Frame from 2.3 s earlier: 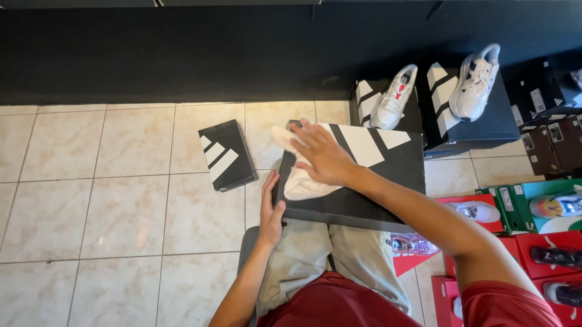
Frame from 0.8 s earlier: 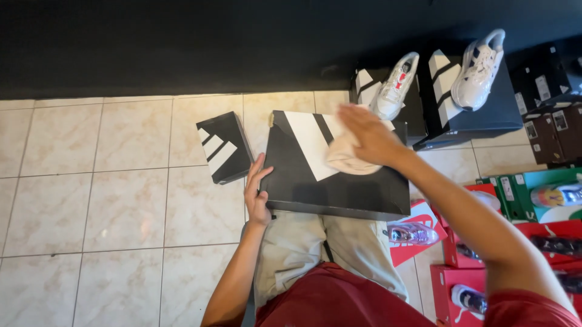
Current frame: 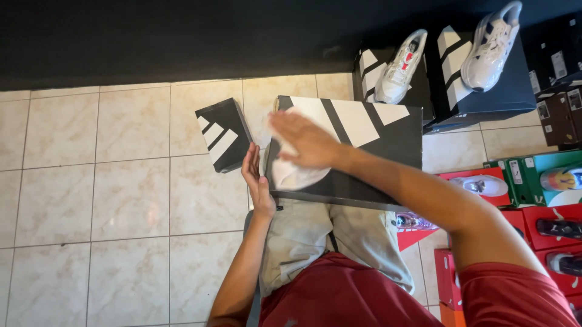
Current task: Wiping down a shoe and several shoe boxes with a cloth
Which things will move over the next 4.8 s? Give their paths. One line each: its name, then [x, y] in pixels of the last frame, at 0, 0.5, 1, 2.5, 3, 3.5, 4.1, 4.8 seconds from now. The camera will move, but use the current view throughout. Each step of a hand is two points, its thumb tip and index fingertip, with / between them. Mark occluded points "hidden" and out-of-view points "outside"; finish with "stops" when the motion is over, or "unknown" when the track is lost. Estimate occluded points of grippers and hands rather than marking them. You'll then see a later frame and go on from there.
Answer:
large black shoe box with white stripes: [346, 151] [340, 150] [342, 152] [347, 150] [347, 151] [347, 150] [343, 154] [321, 181]
cream wiping cloth: [295, 162] [362, 191] [304, 146] [333, 199] [351, 139] [332, 198] [387, 135] [362, 156]
left hand: [262, 175]/[248, 150] [260, 178]/[252, 152] [262, 175]/[247, 153] [263, 174]/[274, 146] [263, 175]/[266, 146] [262, 174]/[270, 147] [259, 164]/[266, 148] [286, 119]/[289, 111]
right hand: [282, 158]/[273, 121] [352, 201]/[348, 160] [295, 144]/[290, 109] [325, 206]/[316, 168] [335, 132]/[325, 102] [320, 204]/[303, 174] [377, 117]/[382, 109] [364, 145]/[361, 124]

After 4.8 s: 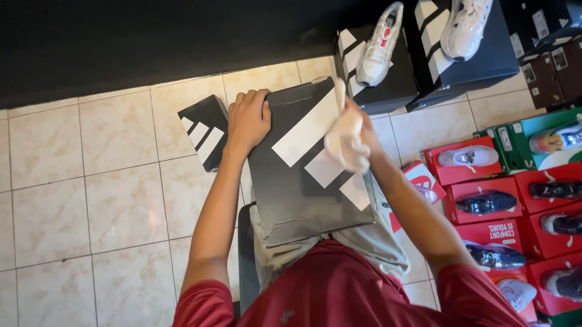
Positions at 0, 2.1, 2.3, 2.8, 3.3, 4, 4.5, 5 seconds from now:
large black shoe box with white stripes: [307, 163] [279, 181] [260, 189] [239, 166] [234, 168] [236, 164] [240, 164] [254, 151]
cream wiping cloth: [346, 136] [346, 211] [372, 194] [306, 176] [324, 202] [309, 210] [321, 162] [316, 181]
left hand: [267, 103]/[270, 95] [255, 109]/[250, 110] [276, 116]/[278, 109] [297, 111]/[286, 121] [282, 105]/[271, 115] [277, 100]/[270, 111] [281, 102]/[277, 112] [275, 103]/[264, 81]
right hand: [347, 124]/[344, 105] [344, 171]/[327, 163] [368, 188]/[359, 175] [309, 164]/[311, 137] [312, 188]/[308, 176] [310, 199]/[308, 172] [310, 143]/[305, 131] [320, 164]/[310, 148]

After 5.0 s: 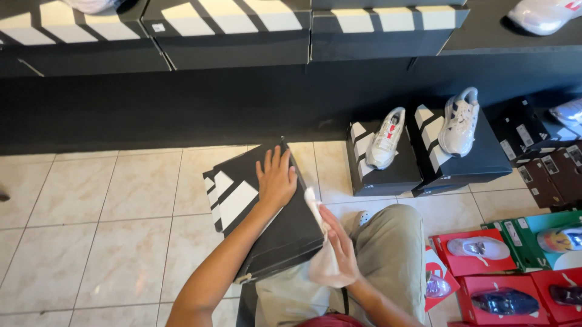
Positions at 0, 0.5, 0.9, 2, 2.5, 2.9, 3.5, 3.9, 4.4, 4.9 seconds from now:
large black shoe box with white stripes: [266, 212] [265, 204] [273, 225] [277, 223] [277, 221] [275, 219] [271, 218] [273, 220] [278, 224] [278, 218]
cream wiping cloth: [322, 247] [320, 255] [332, 237] [350, 218] [328, 231] [321, 214] [326, 257] [321, 174] [314, 244] [326, 204]
left hand: [292, 171]/[285, 152] [277, 149]/[268, 140] [297, 159]/[286, 157] [290, 151]/[278, 155] [289, 151]/[277, 155] [291, 151]/[279, 154] [287, 151]/[284, 155] [293, 154]/[289, 158] [298, 161]/[293, 164] [294, 159]/[289, 163]
right hand: [327, 230]/[319, 214] [312, 231]/[309, 212] [323, 243]/[323, 237] [357, 204]/[361, 199] [334, 228]/[329, 221] [325, 218]/[317, 208] [330, 267]/[323, 251] [326, 179]/[323, 172] [321, 244]/[321, 225] [328, 210]/[332, 202]

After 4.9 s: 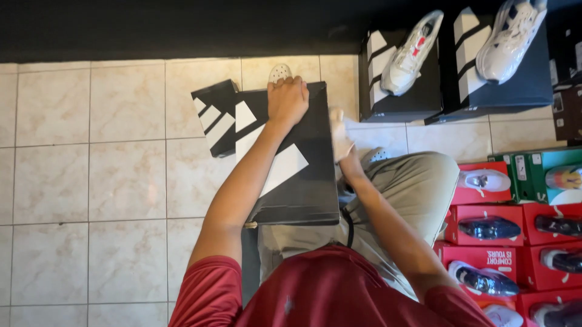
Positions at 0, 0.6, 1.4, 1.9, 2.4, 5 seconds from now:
large black shoe box with white stripes: [286, 154] [284, 159] [281, 158] [277, 158] [275, 161] [268, 156]
cream wiping cloth: [340, 135] [322, 150] [328, 163] [319, 192] [329, 104] [321, 113]
left hand: [304, 85]/[299, 90] [301, 89]/[295, 94] [297, 85]/[293, 87] [291, 86]/[287, 91] [292, 87]/[287, 93] [313, 101]/[315, 92]
right hand: [342, 142]/[347, 134] [330, 148]/[331, 133] [337, 167]/[333, 155] [328, 192]/[326, 174] [317, 105]/[323, 105] [411, 213]/[422, 236]

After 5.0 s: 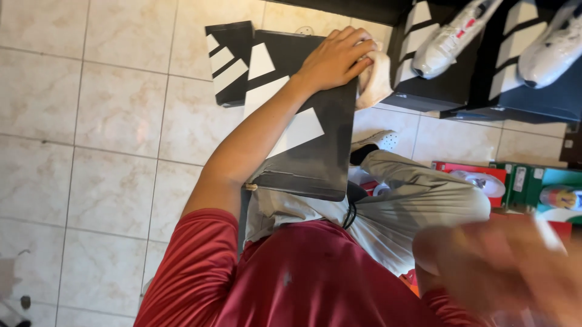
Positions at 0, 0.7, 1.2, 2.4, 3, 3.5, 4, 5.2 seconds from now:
large black shoe box with white stripes: [302, 114] [305, 119] [302, 122] stops
cream wiping cloth: [375, 76] [363, 135] [361, 103] [367, 72] [363, 64] [363, 88] [355, 124] [356, 182]
left hand: [371, 61]/[375, 49] [366, 53]/[377, 29] [360, 60]/[374, 39] [355, 62]/[377, 33] [351, 66]/[374, 35] [351, 60]/[375, 33] [350, 64]/[372, 40] [348, 58]/[365, 41]
right hand: [466, 212]/[477, 239] [378, 121]/[365, 139] [369, 84]/[368, 101] [366, 71]/[368, 59] [368, 64]/[369, 53] [366, 89]/[365, 77] [356, 122]/[360, 114] [345, 197]/[356, 176]

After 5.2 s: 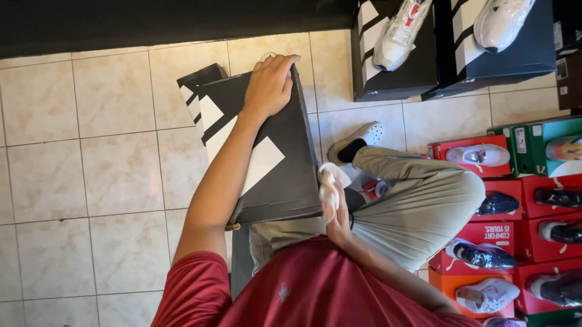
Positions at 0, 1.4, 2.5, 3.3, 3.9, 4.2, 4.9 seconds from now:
large black shoe box with white stripes: [262, 148] [263, 147] [262, 145] [280, 143] [272, 145] [286, 145] [306, 120]
cream wiping cloth: [331, 186] [314, 117] [326, 165] [297, 98] [256, 119] [326, 140] [390, 130]
left hand: [287, 76]/[297, 57] [283, 71]/[281, 68] [284, 68]/[281, 67] [271, 53]/[278, 38] [245, 70]/[251, 70] [251, 74]/[248, 82] [247, 138]/[234, 107]
right hand: [325, 203]/[329, 180] [318, 128]/[315, 117] [329, 179]/[322, 170] [286, 107]/[282, 82] [251, 133]/[240, 104] [329, 140]/[324, 114] [384, 136]/[380, 124]

